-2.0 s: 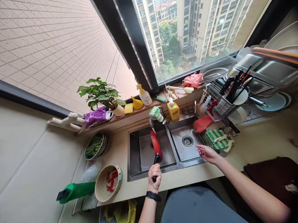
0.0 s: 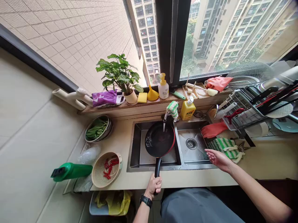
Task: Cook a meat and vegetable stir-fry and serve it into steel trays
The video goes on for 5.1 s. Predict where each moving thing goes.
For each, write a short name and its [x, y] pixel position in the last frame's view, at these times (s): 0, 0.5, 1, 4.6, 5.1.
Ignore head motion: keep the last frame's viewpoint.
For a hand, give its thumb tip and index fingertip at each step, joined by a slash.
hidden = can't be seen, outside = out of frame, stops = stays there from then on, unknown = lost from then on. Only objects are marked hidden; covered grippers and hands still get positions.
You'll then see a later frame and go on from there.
black and red frying pan: [160, 139] [149, 147] [139, 147] [197, 146] [174, 156]
left hand: [163, 177]/[158, 177] [153, 184]/[147, 183] [143, 197]/[141, 198] [216, 202]/[204, 201] [188, 212]/[180, 215]
right hand: [205, 152]/[206, 149] [202, 150]/[204, 150] [203, 138]/[201, 137] [192, 98]/[189, 99] [200, 104]/[195, 103]

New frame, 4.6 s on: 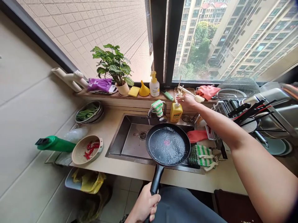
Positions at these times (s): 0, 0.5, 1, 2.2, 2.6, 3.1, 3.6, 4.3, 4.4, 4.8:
black and red frying pan: [168, 145] [147, 150] [142, 135] [140, 132] [142, 134] [138, 133] [136, 140] [133, 142] stops
yellow sponge: [134, 92] [134, 92] [134, 92] [134, 92] [134, 92] [134, 92] [134, 90] [130, 143] [129, 154] [143, 138]
left hand: [164, 194]/[157, 192] [141, 200]/[135, 201] [134, 170]/[130, 169] [132, 164]/[129, 164] [132, 169]/[129, 169] [131, 168]/[127, 168] [129, 176]/[126, 177] [124, 182]/[120, 182] [123, 183]/[120, 183] [122, 186]/[119, 185]
right hand: [178, 101]/[176, 101] [181, 107]/[178, 105] [179, 128]/[178, 126] [176, 136]/[176, 136] [177, 137]/[177, 137] [173, 130]/[172, 128] [123, 94]/[131, 92] [133, 145]/[132, 146] [134, 154]/[132, 155] [142, 140]/[142, 141]

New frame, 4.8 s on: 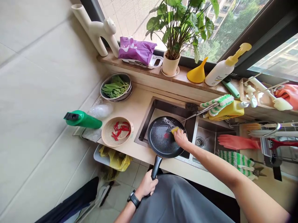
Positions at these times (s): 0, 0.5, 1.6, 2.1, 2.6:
black and red frying pan: [167, 137] [168, 138] [171, 136] [172, 127] [172, 130]
yellow sponge: [175, 131] [153, 130] [160, 133] [179, 136] [160, 118]
left hand: [160, 180]/[155, 177] [159, 181]/[155, 177] [163, 175]/[157, 172] [165, 161]/[161, 158] [165, 163]/[161, 160]
right hand: [177, 135]/[176, 135] [155, 135]/[152, 132] [164, 137]/[161, 137] [179, 138]/[178, 139] [163, 124]/[160, 121]

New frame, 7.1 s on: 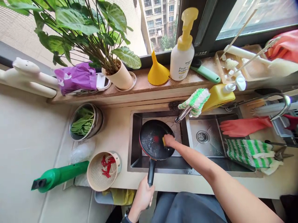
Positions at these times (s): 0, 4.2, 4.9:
black and red frying pan: [156, 140] [159, 131] [161, 131]
yellow sponge: [165, 141] [153, 139] hidden
left hand: [158, 182]/[154, 180] [163, 156]/[160, 162] [165, 157]/[162, 163]
right hand: [160, 138]/[162, 138] [155, 138]/[153, 138] [166, 133]/[166, 130]

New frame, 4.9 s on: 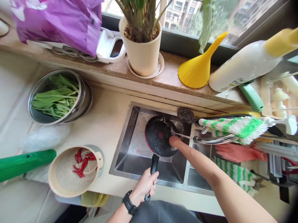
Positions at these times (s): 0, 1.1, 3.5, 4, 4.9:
yellow sponge: hidden [161, 124] hidden hidden [173, 132]
right hand: [162, 137]/[163, 134] [159, 128]/[157, 127] unknown

